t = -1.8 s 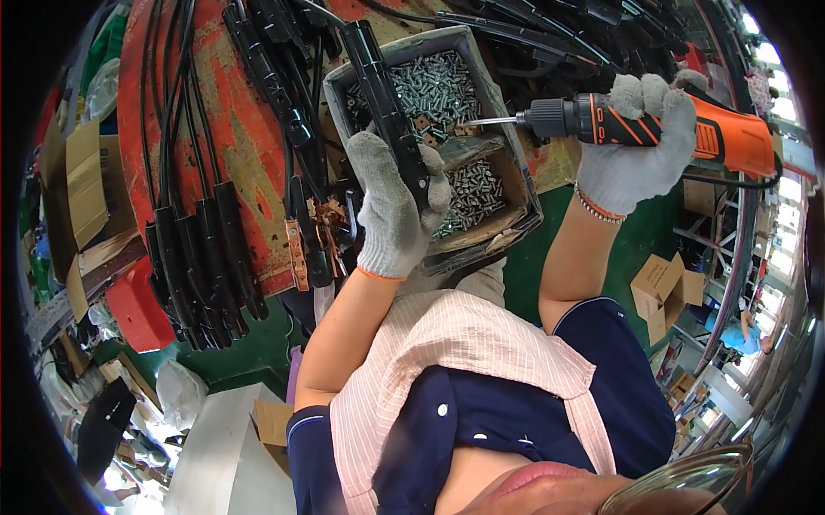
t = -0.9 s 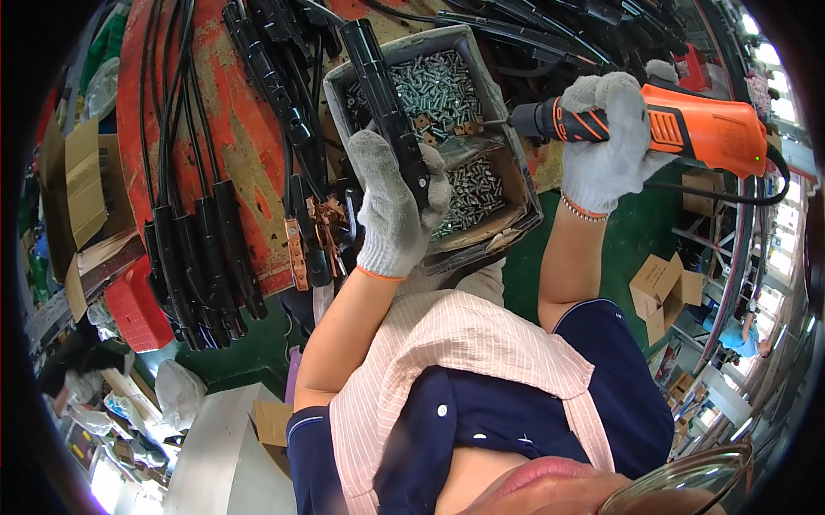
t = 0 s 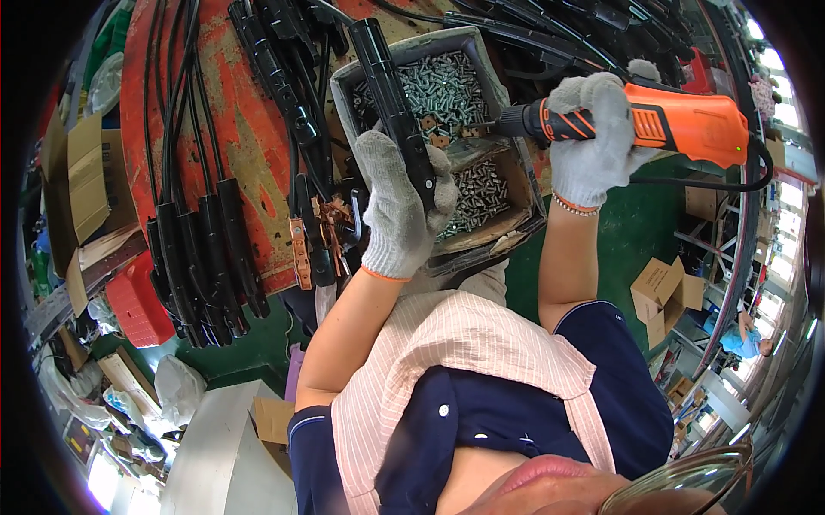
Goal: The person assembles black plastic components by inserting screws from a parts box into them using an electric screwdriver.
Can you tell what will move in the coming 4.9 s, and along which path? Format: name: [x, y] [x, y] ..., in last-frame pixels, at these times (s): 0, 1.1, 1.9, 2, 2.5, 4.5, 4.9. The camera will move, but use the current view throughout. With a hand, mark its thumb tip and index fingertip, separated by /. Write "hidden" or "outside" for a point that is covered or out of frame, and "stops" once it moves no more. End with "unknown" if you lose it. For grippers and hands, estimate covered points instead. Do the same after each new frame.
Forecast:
orange and black electric screwdriver: [625, 121] [595, 122] [611, 108] [606, 103] [651, 128] [471, 52] [471, 52]
black plastic handle with cable: [280, 80] [280, 80] [280, 80] [280, 80] [280, 80] [230, 48] [253, 118]
small silver screw: hidden [419, 141] [392, 156] [387, 154] hidden hidden hidden
left hand: [363, 133]/[430, 153] [353, 137]/[419, 131] [371, 135]/[442, 154] [376, 136]/[447, 167] [375, 127]/[436, 163] [329, 210]/[290, 175] [265, 221]/[246, 191]
right hand: [620, 103]/[635, 71] [649, 98]/[650, 83] [626, 91]/[644, 5] [601, 69]/outside [657, 98]/[691, 53] [202, 36]/[213, 43] [209, 97]/[208, 101]

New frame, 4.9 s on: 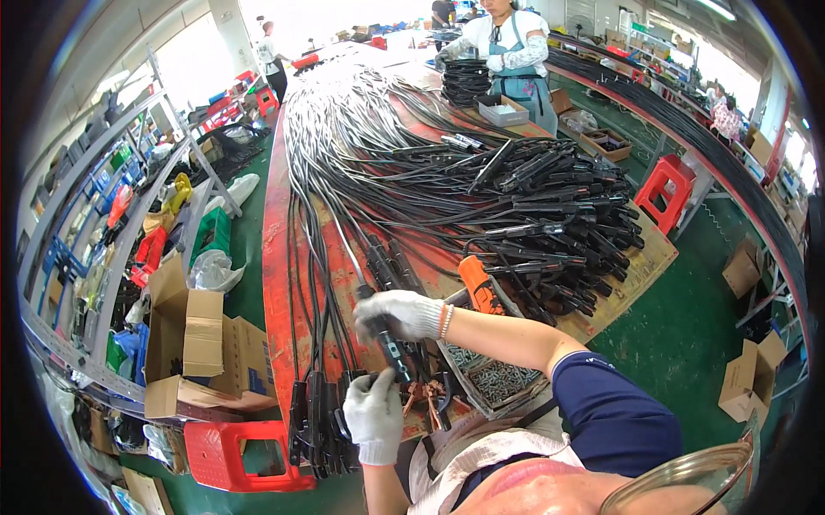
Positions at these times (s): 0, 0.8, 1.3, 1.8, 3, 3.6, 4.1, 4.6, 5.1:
orange and black electric screwdriver: [482, 291] [482, 291] [482, 291] [482, 291] [607, 312] [584, 322] [589, 321] [600, 325] [591, 335]
black plastic handle with cable: [384, 335] [369, 330] [391, 311] [426, 321] [476, 339] stops
left hand: [391, 390]/[383, 370] [357, 348]/[349, 329] [366, 325]/[352, 306] [467, 338]/[417, 320] [453, 347]/[487, 348] [445, 349]/[484, 349] [447, 349]/[485, 348] [450, 347]/[486, 347] [451, 348]/[482, 342]
right hand: [363, 317]/[359, 320] [333, 291]/[341, 298] [364, 271]/[367, 281] [393, 261]/[399, 257] [643, 284]/[628, 265] [578, 312]/[605, 275] [594, 305]/[609, 275] [626, 299]/[634, 269] [611, 320]/[632, 275]

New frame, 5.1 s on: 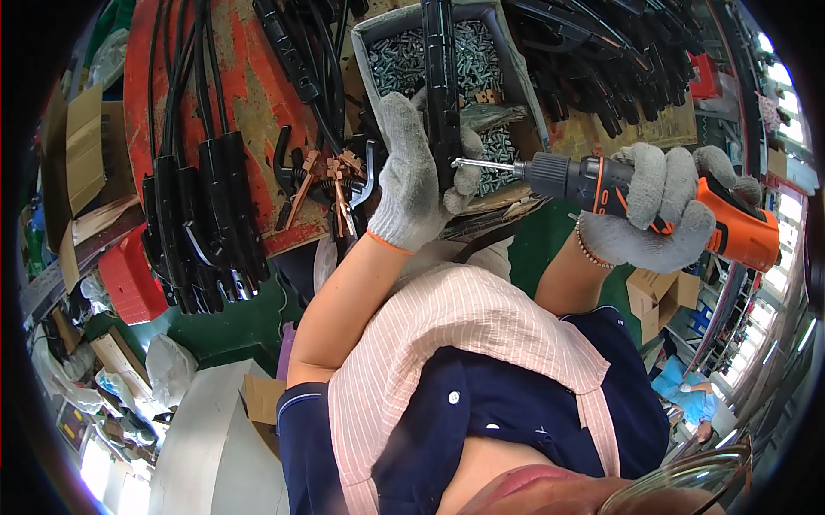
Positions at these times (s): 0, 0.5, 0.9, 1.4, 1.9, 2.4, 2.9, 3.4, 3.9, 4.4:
orange and black electric screwdriver: [651, 200] [660, 200] [650, 190] [692, 167] [640, 55] [653, 60] [668, 94] [652, 79] [636, 100] [642, 109]
small silver screw: hidden hidden hidden hidden hidden hidden [485, 92] [488, 72] [464, 124] [459, 129]
left hand: [390, 96]/[444, 94] [404, 94]/[457, 101] [407, 98]/[461, 110] [442, 106]/[449, 117] [470, 133]/[456, 110] [480, 132]/[463, 121] [492, 139]/[441, 101] [493, 140]/[443, 96] [494, 136]/[468, 112] [496, 137]/[466, 112]
right hand: [697, 215]/[748, 189] [694, 196]/[735, 136] [701, 192]/[738, 142] [710, 148]/[761, 120] [642, 60]/[631, 19] [660, 60]/[664, 25] [703, 75]/[703, 65] [675, 56]/[685, 56] [674, 74]/[684, 71] [679, 93]/[686, 74]

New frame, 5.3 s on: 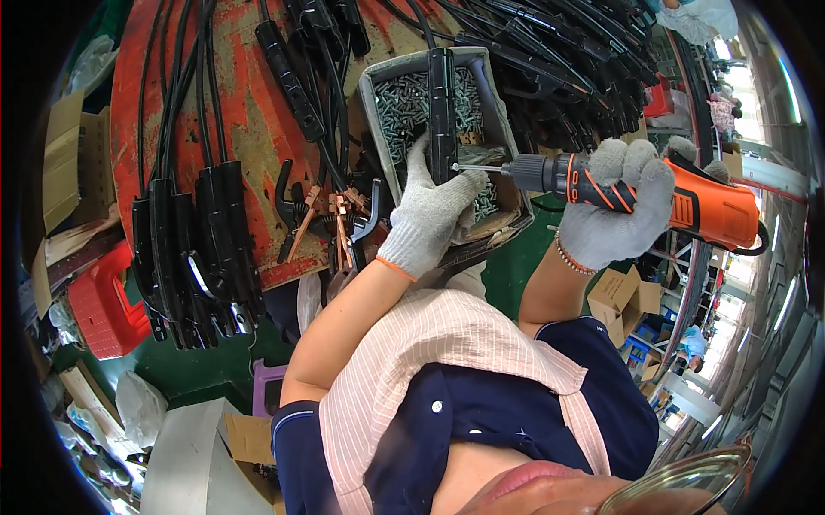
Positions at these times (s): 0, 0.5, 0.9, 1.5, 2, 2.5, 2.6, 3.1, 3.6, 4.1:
orange and black electric screwdriver: [632, 189] [631, 198] [621, 148] [580, 122] [647, 125] [451, 88] [445, 90] [460, 76] [458, 84] [458, 84]
black plastic handle with cable: [442, 122] [440, 125] [430, 125] [426, 123] [416, 128] [187, 263] [180, 265] stops
black plastic handle with cable: [290, 82] [290, 82] [290, 82] [290, 82] [290, 82] [290, 82] [290, 82] [290, 82] [274, 79] outside
left hand: [487, 178]/[435, 142] [480, 185]/[433, 143] [468, 177]/[442, 148] [466, 183]/[434, 146] [453, 185]/[435, 162] [225, 311]/[173, 278] [210, 323]/[167, 295] [378, 217]/[353, 189] [365, 211]/[341, 198] [328, 173]/[311, 147]
right hand: [656, 163]/[673, 145] [648, 181]/[689, 142] [584, 126]/[641, 96] [530, 116]/[594, 84] [660, 128]/[695, 91] [437, 106]/[461, 34] [432, 102]/[458, 33] [437, 87]/[455, 23] [268, 115]/[258, 62] outside

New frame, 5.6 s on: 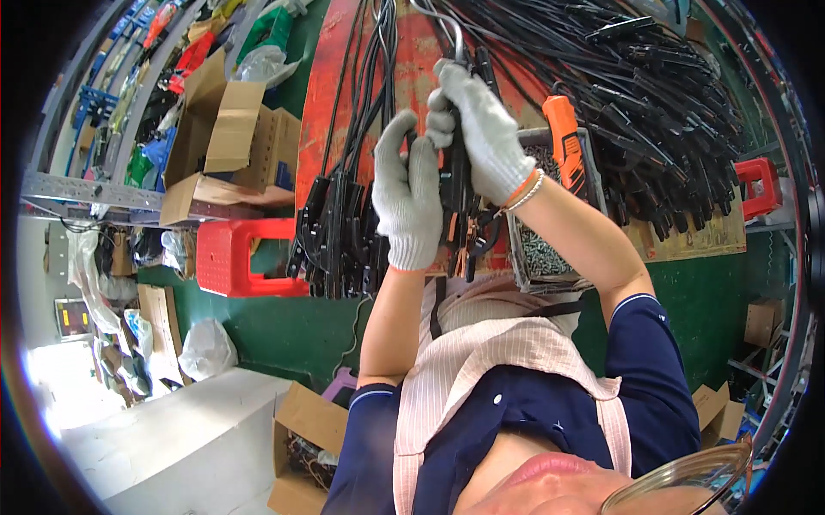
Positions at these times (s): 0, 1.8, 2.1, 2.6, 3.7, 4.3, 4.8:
orange and black electric screwdriver: [569, 154] [569, 154] [569, 154] [569, 154] [569, 154] [584, 153] [669, 234]
black plastic handle with cable: [456, 135] [543, 178] [543, 176] [540, 177] [549, 173] [541, 180] [539, 172]
left hand: [425, 149]/[410, 122] [557, 218]/[548, 214] [557, 214]/[550, 211] [550, 214]/[542, 217] [554, 217]/[549, 221] [553, 221]/[549, 223] [538, 211]/[537, 229]
right hand: [448, 75]/[442, 93] [614, 235]/[618, 225] [613, 234]/[615, 224] [606, 239]/[609, 228] [628, 230]/[642, 216] [570, 168]/[595, 134] [683, 239]/[666, 191]

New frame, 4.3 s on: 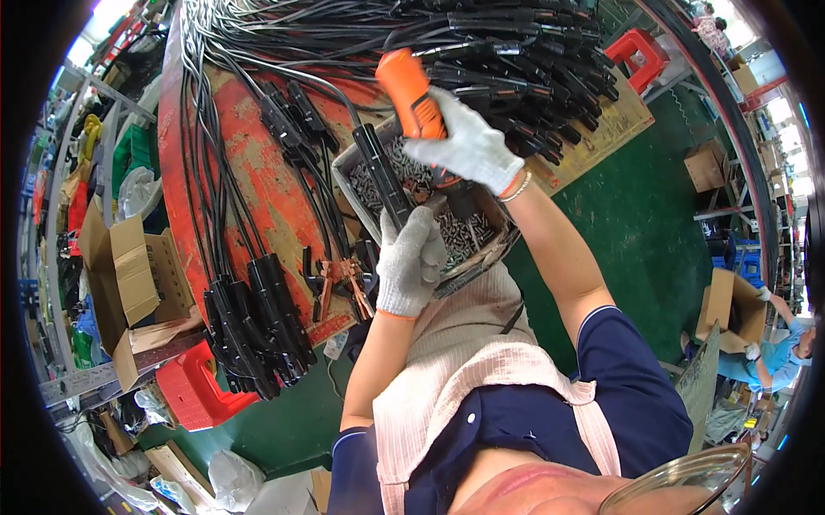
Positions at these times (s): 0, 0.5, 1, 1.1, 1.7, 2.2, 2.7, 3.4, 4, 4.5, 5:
orange and black electric screwdriver: [423, 125] [552, 155] [499, 175] [497, 169] [492, 169] [526, 181] [619, 222] [576, 187] [582, 187] [586, 185] [584, 176]
black plastic handle with cable: [384, 180] [383, 172] [390, 169] [404, 167] [392, 167] [383, 167] [392, 178] [402, 184] [402, 183] [399, 181] [393, 173]
left hand: [424, 211]/[424, 214] [406, 209]/[414, 226] [387, 199]/[407, 215] [402, 200]/[414, 211] [388, 194]/[403, 214] [390, 209]/[410, 220] [427, 203]/[434, 215] [441, 209]/[432, 207] [441, 205]/[428, 197] [433, 199]/[434, 205] [411, 193]/[424, 201]
right hand: [416, 147]/[428, 99] [568, 151]/[525, 111] [490, 191]/[484, 128] [493, 187]/[484, 127] [500, 190]/[477, 133] [544, 173]/[489, 161] [658, 223]/[676, 161] [573, 172]/[598, 132] [592, 166]/[612, 131] [588, 158]/[609, 136] [617, 143]/[618, 128]

